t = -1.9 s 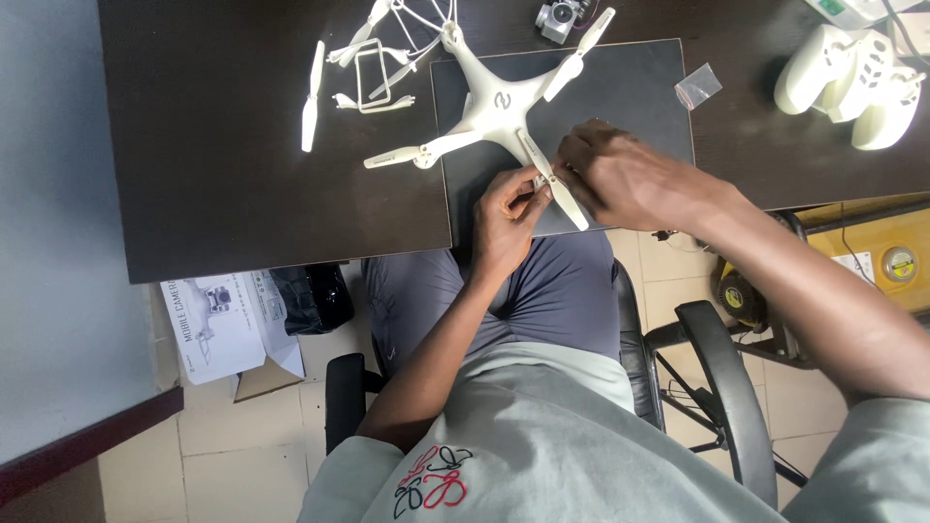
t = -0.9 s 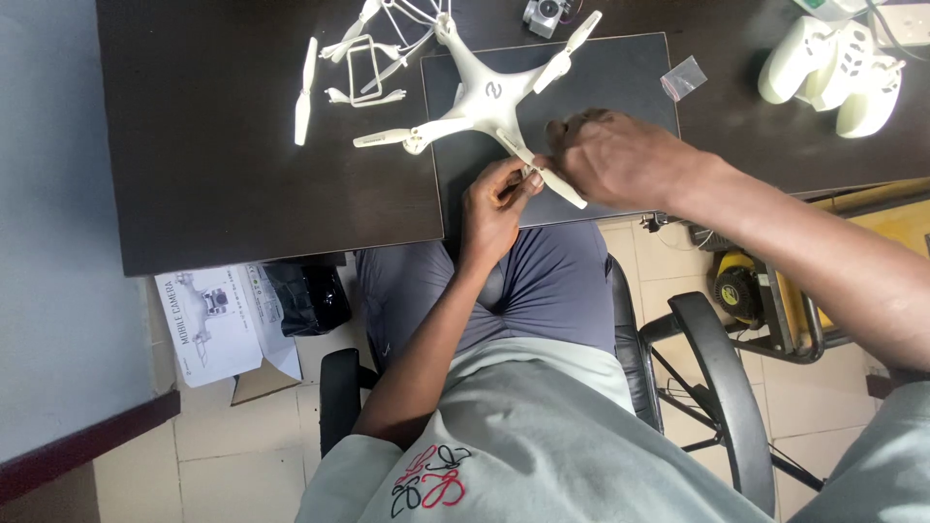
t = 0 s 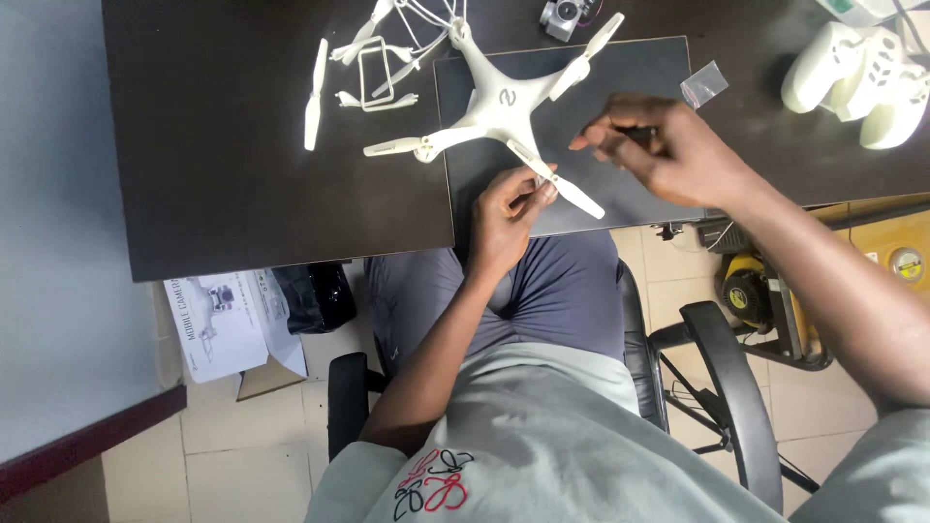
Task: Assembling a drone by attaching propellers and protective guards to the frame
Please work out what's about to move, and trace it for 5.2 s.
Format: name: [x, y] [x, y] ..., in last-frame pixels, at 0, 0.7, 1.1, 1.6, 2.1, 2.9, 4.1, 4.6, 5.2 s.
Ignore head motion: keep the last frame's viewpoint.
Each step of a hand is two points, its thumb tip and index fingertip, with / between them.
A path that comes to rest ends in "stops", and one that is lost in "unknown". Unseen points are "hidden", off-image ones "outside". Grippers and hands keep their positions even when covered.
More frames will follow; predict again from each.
small screwdriver: [628, 134] [598, 156] [589, 160] [581, 162] hidden hidden hidden hidden hidden
right hand: [592, 136]/[575, 146] [568, 164]/[582, 158] [571, 162]/[574, 152] [572, 162]/[573, 153] [563, 173]/[576, 162] [565, 165]/[589, 173] [560, 171]/[570, 169] [553, 177]/[577, 169] [561, 175]/[579, 162]

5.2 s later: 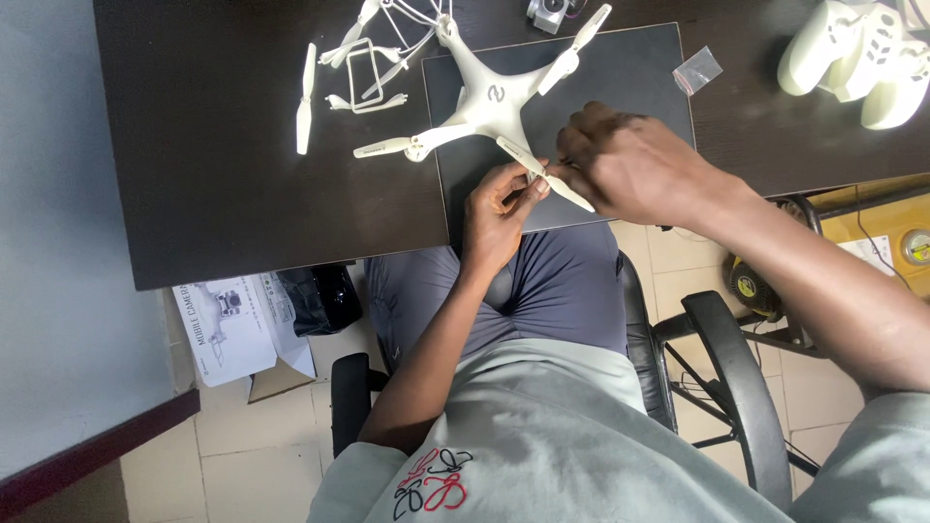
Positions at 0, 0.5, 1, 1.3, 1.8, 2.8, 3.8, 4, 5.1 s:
small screwdriver: hidden [573, 152] [556, 182] [556, 184] [558, 188] [572, 159] hidden hidden hidden
right hand: [550, 168]/[569, 154] [560, 189]/[566, 162] [548, 184]/[561, 178] [552, 184]/[570, 186] [547, 183]/[562, 183] [566, 165]/[566, 154] [564, 162]/[563, 168] [568, 160]/[566, 160] [554, 196]/[564, 169]

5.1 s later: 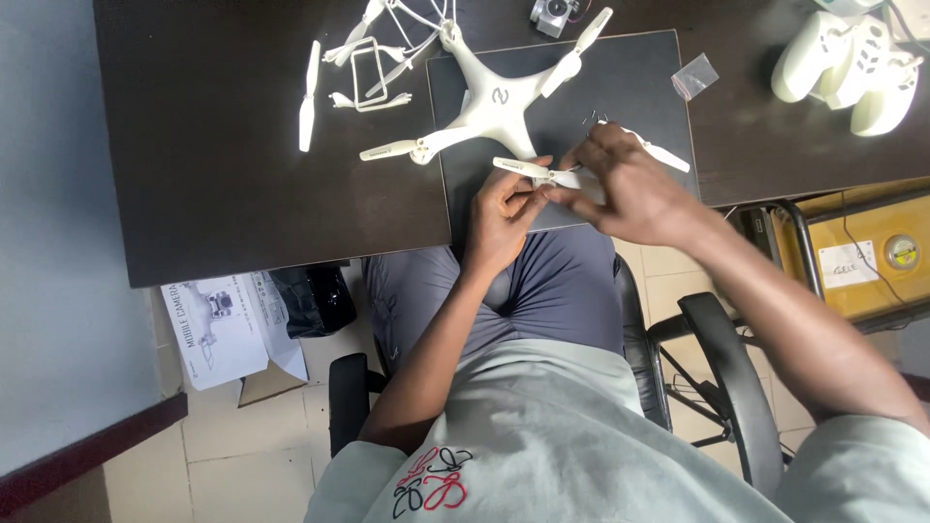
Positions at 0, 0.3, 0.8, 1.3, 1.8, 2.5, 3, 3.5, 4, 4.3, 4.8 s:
small screwdriver: hidden [566, 178] [570, 170] [575, 162] [574, 161] hidden hidden hidden hidden hidden [571, 155]
right hand: [558, 197]/[569, 171] [558, 188]/[562, 170] [567, 195]/[568, 151] [578, 172]/[579, 154] [573, 175]/[577, 159] [567, 166]/[588, 159] [553, 174]/[571, 153] [550, 201]/[579, 177] [555, 179]/[574, 175] [555, 165]/[566, 164] [585, 156]/[586, 141]

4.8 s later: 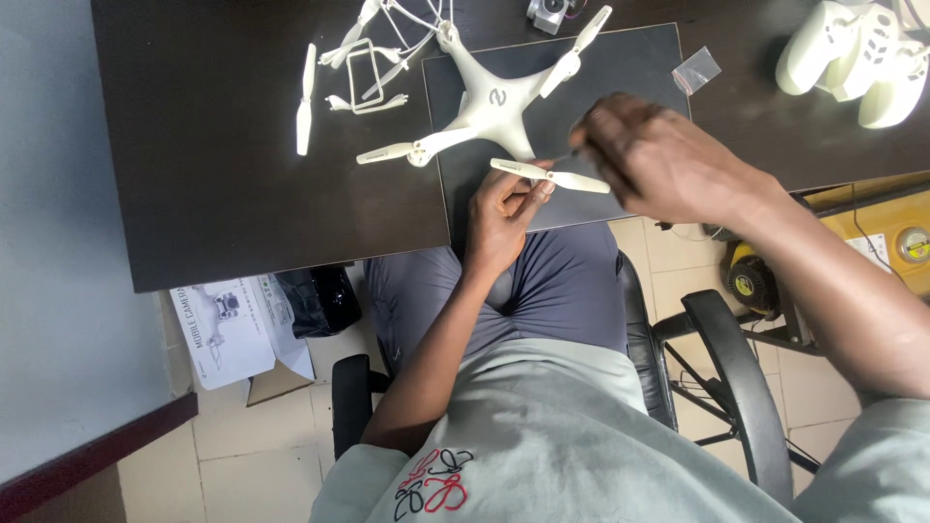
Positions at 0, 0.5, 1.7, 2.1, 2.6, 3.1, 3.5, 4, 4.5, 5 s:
white two-blade propeller: [549, 176] [559, 189] [649, 112] [638, 117] stops
small screwdriver: [567, 155] hidden [668, 103] [712, 98] [752, 108] [743, 110] [744, 109] [749, 114] [761, 115] hidden
white propeller guard: hidden hidden hidden hidden [412, 22] [412, 22] [412, 22] [423, 25] [420, 22] [640, 134]
left hand: [548, 183]/[546, 162] [547, 189]/[545, 164] [550, 190]/[549, 162] [550, 191]/[543, 156] [521, 166]/[513, 124] [491, 191]/[484, 132] [446, 134]/[417, 107] [411, 35]/[403, 32] [402, 17]/[391, 15] [599, 141]/[599, 111]
right hand: [580, 157]/[582, 141] [565, 202]/[566, 194] [656, 109]/[662, 128] [730, 112]/[720, 117] [755, 117]/[746, 124] [746, 121]/[740, 129] [746, 129]/[740, 132] [751, 129]/[745, 133] [766, 125]/[751, 134] [657, 149]/[637, 128]

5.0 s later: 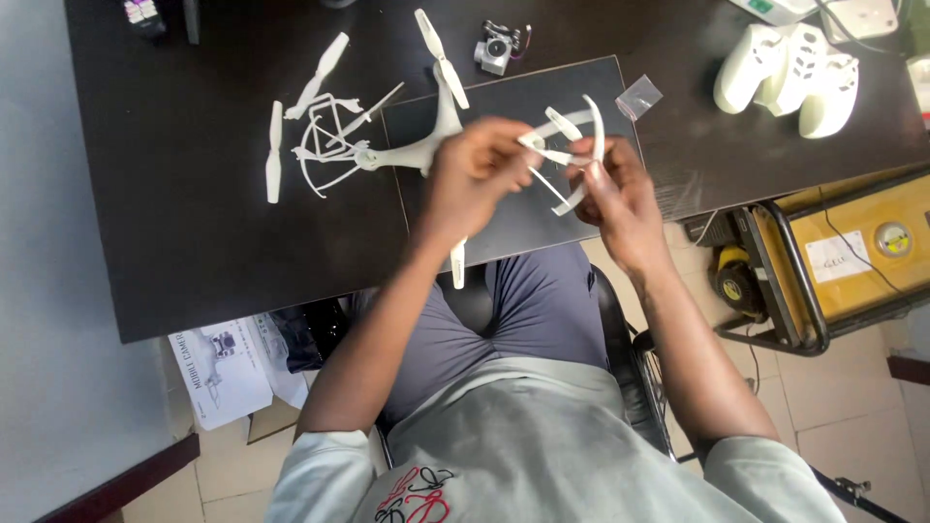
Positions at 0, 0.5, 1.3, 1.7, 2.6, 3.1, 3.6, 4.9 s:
white drone body: [440, 142] [439, 143] [439, 145] [441, 142] [438, 159] [439, 162] [421, 149] [427, 150]
white propeller guard: [570, 155] [586, 173] [569, 169] [568, 177] [539, 232] [540, 237] [522, 227] [520, 234]
left hand: [536, 163]/[533, 136] [514, 163]/[527, 130] [530, 175]/[534, 160] [528, 177]/[536, 166] [509, 232]/[485, 216] [513, 218]/[481, 183] [492, 206]/[482, 174] [474, 201]/[470, 164]
right hand: [589, 168]/[574, 148] [575, 172]/[575, 169] [561, 174]/[560, 170] [554, 176]/[557, 179] [534, 218]/[527, 214] [544, 213]/[528, 207] [555, 231]/[551, 196] [521, 189]/[512, 194]

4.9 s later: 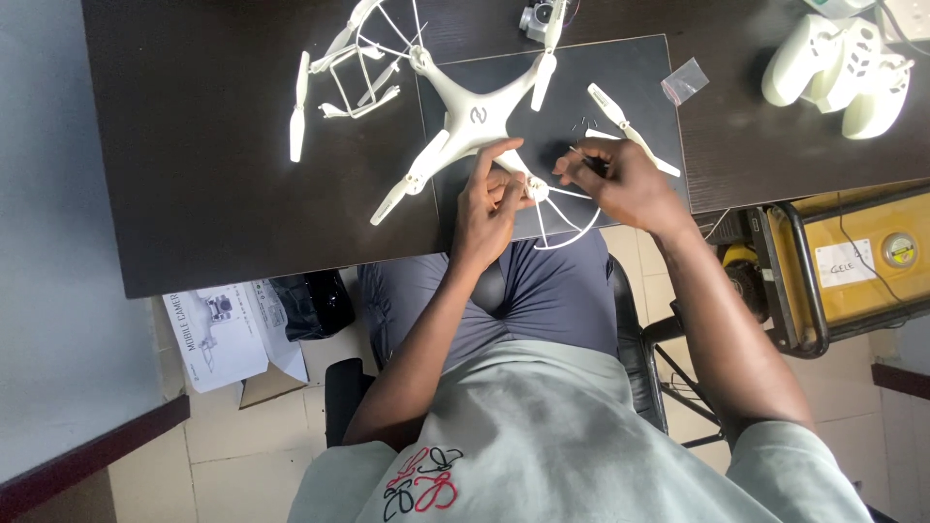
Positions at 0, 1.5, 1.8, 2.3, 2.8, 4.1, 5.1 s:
small screwdriver: [584, 154] [609, 165] [610, 168] [616, 164] [596, 159] [600, 155] [609, 190]
left hand: [517, 178]/[517, 139] [521, 170]/[519, 152] [521, 170]/[522, 145] [522, 163]/[520, 152] [517, 172]/[526, 150] [522, 175]/[526, 147] [533, 190]/[524, 142]
right hand: [570, 169]/[558, 174] [593, 166]/[589, 175] [593, 168]/[590, 177] [597, 164]/[594, 175] [577, 173]/[570, 164] [581, 165]/[577, 154] [591, 194]/[585, 205]

